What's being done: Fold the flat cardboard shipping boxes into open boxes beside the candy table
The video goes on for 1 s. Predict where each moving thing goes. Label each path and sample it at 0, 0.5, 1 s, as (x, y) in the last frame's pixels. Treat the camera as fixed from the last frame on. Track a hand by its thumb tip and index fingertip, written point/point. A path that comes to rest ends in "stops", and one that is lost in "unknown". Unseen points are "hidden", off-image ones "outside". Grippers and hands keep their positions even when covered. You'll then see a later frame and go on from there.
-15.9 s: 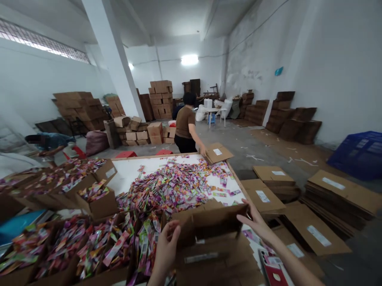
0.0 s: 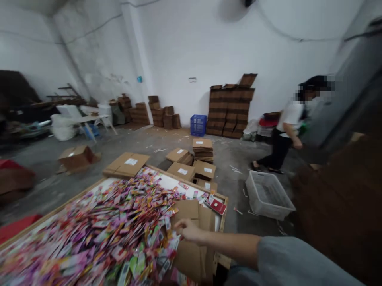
right hand: (174, 235)/(174, 233) (213, 220)/(210, 221) (224, 225)/(221, 226)

